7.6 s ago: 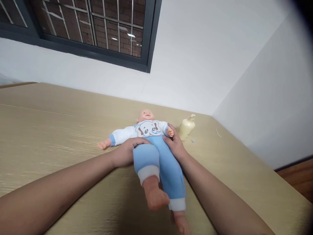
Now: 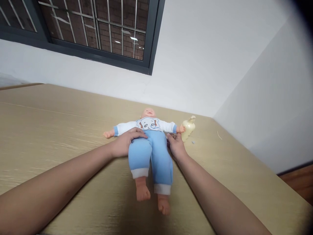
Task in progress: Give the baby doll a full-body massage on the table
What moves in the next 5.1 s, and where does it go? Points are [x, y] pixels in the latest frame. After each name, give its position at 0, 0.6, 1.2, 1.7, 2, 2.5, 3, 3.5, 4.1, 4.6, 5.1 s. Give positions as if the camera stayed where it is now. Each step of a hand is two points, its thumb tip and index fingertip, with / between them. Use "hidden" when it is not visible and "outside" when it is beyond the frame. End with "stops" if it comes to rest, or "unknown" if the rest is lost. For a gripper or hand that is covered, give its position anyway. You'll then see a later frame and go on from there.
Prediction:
baby doll in blue overalls: [151, 140] [150, 140] [145, 139] stops
left hand: [141, 149]/[148, 140] [139, 146]/[148, 134] [130, 137]/[134, 129] [137, 130]/[128, 122] [139, 133]/[129, 121] [140, 138]/[142, 126] [138, 136]/[131, 121] [140, 138]/[143, 126] [138, 137]/[129, 120] [138, 138]/[141, 127] [138, 136]/[130, 120]
right hand: [168, 133]/[171, 128] [167, 134]/[169, 131] [162, 140]/[158, 137] [155, 164]/[151, 135] [150, 176]/[131, 162] [152, 147]/[151, 137] [140, 179]/[130, 168] [146, 153]/[145, 148] [129, 191]/[127, 184] [145, 153]/[144, 148] [131, 189]/[129, 186]

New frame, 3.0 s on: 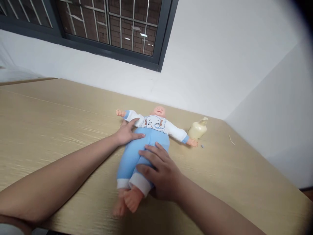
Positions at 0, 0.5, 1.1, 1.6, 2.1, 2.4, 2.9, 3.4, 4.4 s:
left hand: [145, 135]/[138, 118] [147, 137]/[151, 125] [144, 136]/[136, 118] [145, 137]/[148, 126] [145, 135]/[137, 118] [145, 137]/[147, 125] [145, 136]/[138, 120] [145, 137]/[147, 124] [146, 137]/[148, 125]
right hand: [146, 182]/[136, 169] [153, 155]/[152, 149] [134, 195]/[132, 187] [152, 155]/[151, 149] [136, 193]/[134, 189] [149, 163]/[149, 155] [140, 188]/[137, 182] [148, 163]/[149, 154] [149, 163]/[150, 153]

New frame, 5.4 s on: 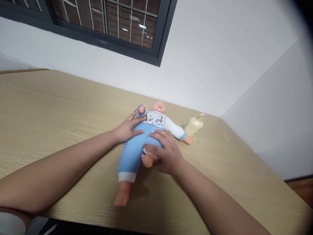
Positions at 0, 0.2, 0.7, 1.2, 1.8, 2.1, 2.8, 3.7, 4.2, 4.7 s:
baby doll in blue overalls: [148, 133] [147, 133] [148, 133] [148, 133] [147, 134] [147, 134] [151, 136] [138, 136] [128, 137] [143, 143]
left hand: [145, 131]/[146, 119] [145, 132]/[146, 119] [144, 129]/[136, 118] [143, 128]/[140, 123] [143, 128]/[139, 123] [143, 128]/[140, 123] [145, 131]/[140, 117] unknown
right hand: [147, 156]/[146, 148] [147, 153]/[148, 143] [137, 184]/[133, 171] [135, 197]/[136, 178] [132, 208]/[130, 181] [133, 214]/[135, 182] [163, 133]/[160, 132] [157, 149]/[157, 137] [156, 147]/[144, 138] [156, 143]/[161, 133]

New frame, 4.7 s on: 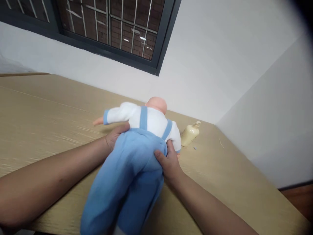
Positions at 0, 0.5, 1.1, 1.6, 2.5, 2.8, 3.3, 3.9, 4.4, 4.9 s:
baby doll in blue overalls: [142, 150] [146, 154] [148, 153] [146, 164] [147, 168] stops
right hand: [154, 150]/[160, 140] [155, 146]/[161, 145] [157, 147]/[159, 137] [155, 149]/[157, 153] [156, 150]/[153, 144] [156, 148]/[153, 145] [156, 148]/[154, 142] [158, 146]/[156, 138] [158, 146]/[158, 134] [160, 143]/[161, 135]

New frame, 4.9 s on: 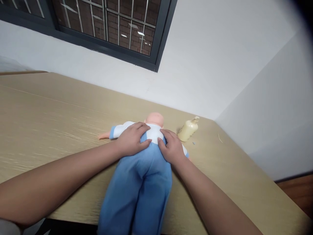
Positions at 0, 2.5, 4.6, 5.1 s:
baby doll in blue overalls: [147, 161] [185, 156] [178, 196] [170, 192]
left hand: [150, 139]/[150, 129] [166, 164]/[174, 152] unknown

